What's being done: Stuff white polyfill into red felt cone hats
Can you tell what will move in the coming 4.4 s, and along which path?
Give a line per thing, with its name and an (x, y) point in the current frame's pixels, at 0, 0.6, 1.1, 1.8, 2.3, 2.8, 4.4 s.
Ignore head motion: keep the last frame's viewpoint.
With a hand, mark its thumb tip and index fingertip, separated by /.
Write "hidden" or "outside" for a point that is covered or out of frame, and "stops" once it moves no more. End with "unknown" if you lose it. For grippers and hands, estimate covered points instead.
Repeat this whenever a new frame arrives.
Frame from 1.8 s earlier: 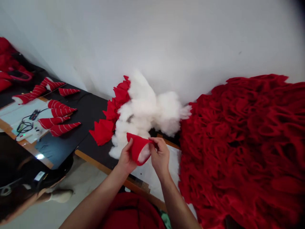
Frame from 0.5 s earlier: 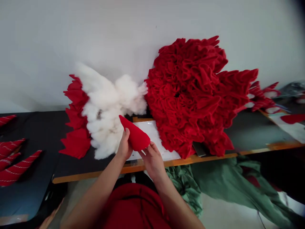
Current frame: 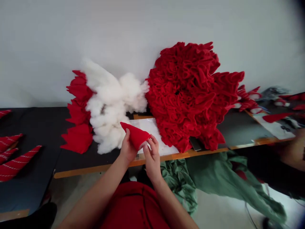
red felt cone hat: (136, 135) (170, 131) (166, 134) (152, 137) (155, 138) (203, 147) hidden
left hand: (128, 128)/(138, 130) (170, 128)/(166, 126) (170, 132)/(162, 129) (157, 144)/(148, 131) (161, 142)/(152, 130) (208, 156)/(196, 137) (196, 171)/(194, 163)
right hand: (146, 145)/(146, 139) (180, 139)/(175, 130) (172, 140)/(168, 133) (162, 140)/(162, 138) (167, 145)/(166, 145) (233, 160)/(212, 151) (184, 165)/(180, 167)

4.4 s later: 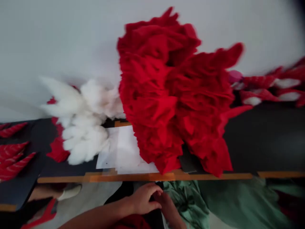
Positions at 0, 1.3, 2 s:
red felt cone hat: hidden (47, 144) (114, 154)
left hand: (160, 210)/(163, 196) (41, 144)/(43, 144) (105, 166)/(109, 160)
right hand: (155, 193)/(153, 193) (88, 147)/(83, 139) (123, 157)/(120, 146)

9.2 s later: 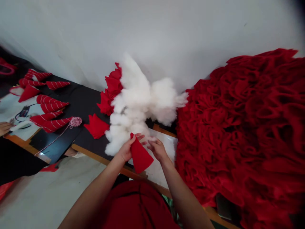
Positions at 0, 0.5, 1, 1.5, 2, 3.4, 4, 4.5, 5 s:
red felt cone hat: (140, 155) (149, 150) (157, 147) (157, 145) (169, 142) (161, 145) (166, 148) (171, 150) (178, 150)
tuft of white polyfill: (152, 141) (182, 160) (167, 158) (175, 153) (176, 153) (178, 162) (177, 172) hidden hidden
left hand: (136, 136)/(139, 135) (140, 130)/(146, 129) (152, 134)/(156, 136) (153, 137)/(153, 136) (175, 155)/(172, 149) (152, 153)/(158, 148) (159, 151)/(165, 148) (179, 161)/(182, 159) (192, 167)/(194, 167)
right hand: (150, 140)/(151, 139) (185, 159)/(183, 158) (163, 161)/(160, 147) (175, 154)/(174, 151) (178, 154)/(174, 154) (179, 163)/(175, 161) (175, 166)/(172, 164) (173, 155)/(172, 159) (183, 154)/(179, 157)

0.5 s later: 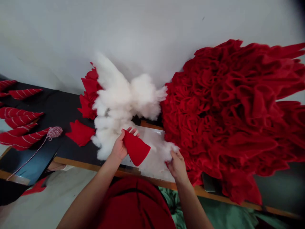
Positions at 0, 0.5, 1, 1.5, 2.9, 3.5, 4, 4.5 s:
red felt cone hat: (136, 148) (142, 144) (142, 141) (153, 136) (149, 140) (154, 143) (157, 143) (162, 142)
tuft of white polyfill: (168, 151) (152, 152) (159, 145) (160, 145) (166, 153) (165, 162) hidden hidden
left hand: (124, 129)/(130, 128) (135, 131)/(140, 133) (137, 134)/(137, 133) (160, 148)/(156, 142) (141, 150)/(146, 144) (148, 147)/(153, 142) (166, 152)/(168, 149) (175, 155)/(177, 155)
right hand: (169, 149)/(169, 148) (149, 155)/(144, 143) (159, 147)/(158, 144) (162, 146)/(160, 146) (166, 154)/(163, 152) (163, 157)/(160, 156) (161, 147)/(160, 151) (168, 145)/(164, 148)

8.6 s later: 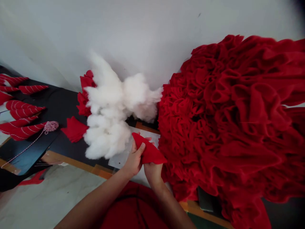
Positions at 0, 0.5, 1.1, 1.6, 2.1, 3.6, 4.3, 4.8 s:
red felt cone hat: (149, 151) (148, 151) (147, 144) (145, 146) (150, 149) (141, 151) (143, 149) (145, 151)
tuft of white polyfill: hidden hidden hidden hidden hidden hidden (144, 111) (164, 174)
left hand: (144, 143)/(139, 133) (144, 142)/(140, 134) (145, 153)/(139, 142) (136, 153)/(140, 143) (144, 161)/(149, 154) (139, 145)/(136, 136) (134, 102)/(137, 101) (146, 157)/(146, 144)
right hand: (144, 154)/(143, 146) (146, 159)/(145, 147) (147, 155)/(141, 151) (144, 164)/(140, 155) (154, 153)/(151, 144) (133, 104)/(128, 93) (146, 108)/(146, 109) (165, 179)/(167, 166)

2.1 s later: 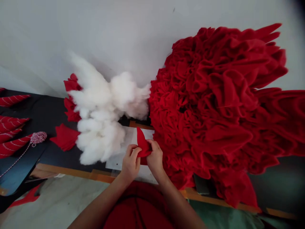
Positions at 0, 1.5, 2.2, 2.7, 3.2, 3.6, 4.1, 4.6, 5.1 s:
red felt cone hat: (143, 145) (135, 149) (136, 147) (139, 148) (138, 147) (139, 146) (143, 142) (147, 147) (141, 148)
tuft of white polyfill: hidden hidden (134, 108) (160, 167) (148, 163) (140, 155) (144, 152) (148, 153) (144, 157)
left hand: (139, 158)/(143, 150) (134, 143)/(130, 134) (124, 102)/(127, 100) (142, 154)/(140, 142) (134, 153)/(139, 148) (137, 151)/(141, 146) (139, 148)/(144, 143) (142, 147)/(145, 145) (134, 154)/(137, 148)
right hand: (148, 149)/(145, 140) (123, 103)/(116, 93) (135, 105)/(135, 107) (162, 172)/(163, 159) (151, 168)/(151, 159) (143, 166)/(134, 161) (145, 156)/(143, 145) (153, 157)/(151, 146) (146, 156)/(146, 148)

